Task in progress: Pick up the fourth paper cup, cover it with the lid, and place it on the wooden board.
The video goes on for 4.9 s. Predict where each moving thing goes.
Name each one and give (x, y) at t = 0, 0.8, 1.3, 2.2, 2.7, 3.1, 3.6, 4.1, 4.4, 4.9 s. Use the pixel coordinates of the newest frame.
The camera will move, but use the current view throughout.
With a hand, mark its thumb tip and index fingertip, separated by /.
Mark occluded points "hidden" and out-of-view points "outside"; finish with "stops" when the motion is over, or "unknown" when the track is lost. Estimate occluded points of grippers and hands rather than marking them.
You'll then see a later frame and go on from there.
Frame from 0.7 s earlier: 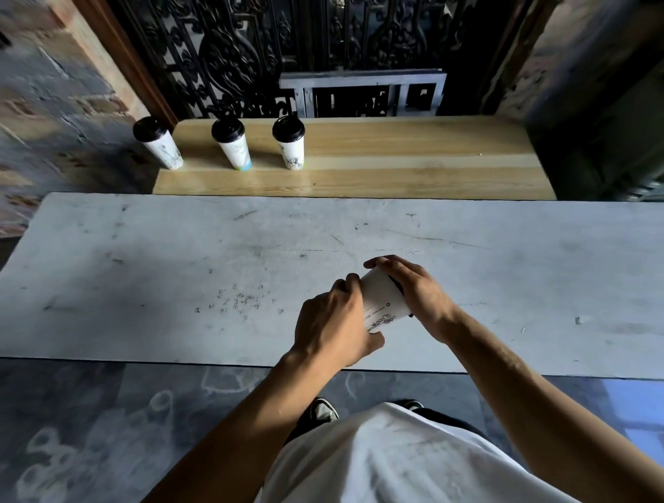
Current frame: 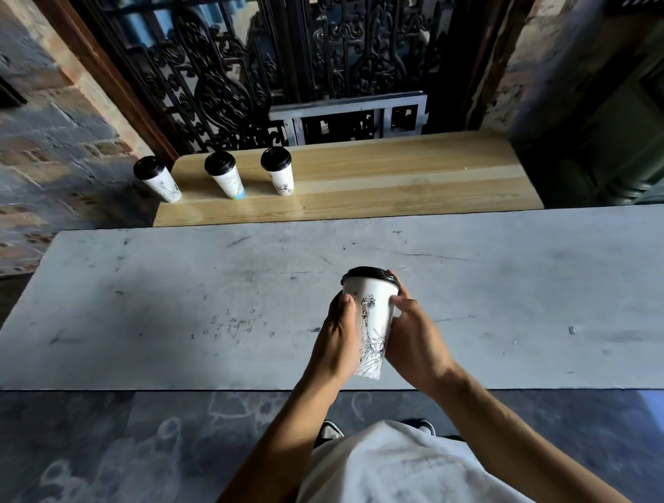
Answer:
white paper cup with black lid: (369, 319) (373, 317) (366, 309) (360, 307) (364, 303) (356, 295) (354, 291) (357, 295) (358, 294) (366, 290)
left hand: (347, 296)/(364, 300) (352, 310)/(356, 295) (335, 310)/(341, 288) (331, 314)/(332, 286) (356, 312)/(337, 293) (336, 307)/(331, 281) (340, 304)/(331, 286) (331, 314)/(338, 290) (338, 304)/(336, 290) (357, 301)/(346, 286)

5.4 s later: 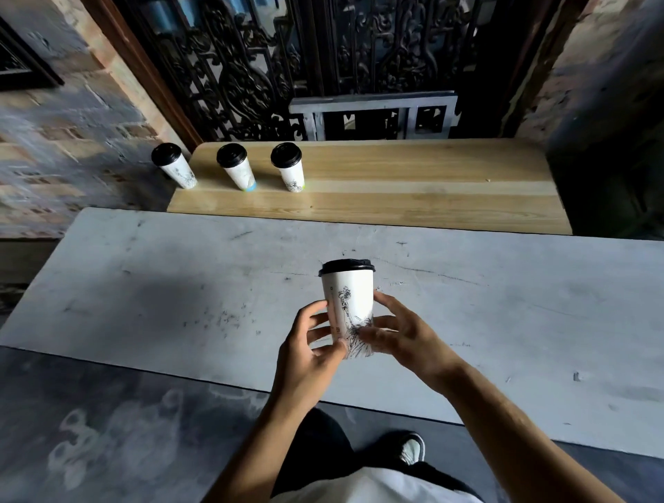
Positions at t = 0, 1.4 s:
white paper cup with black lid: (350, 306) (356, 170)
left hand: (343, 343)/(333, 305) (349, 190)/(348, 173)
right hand: (359, 332)/(360, 294) (354, 188)/(362, 174)

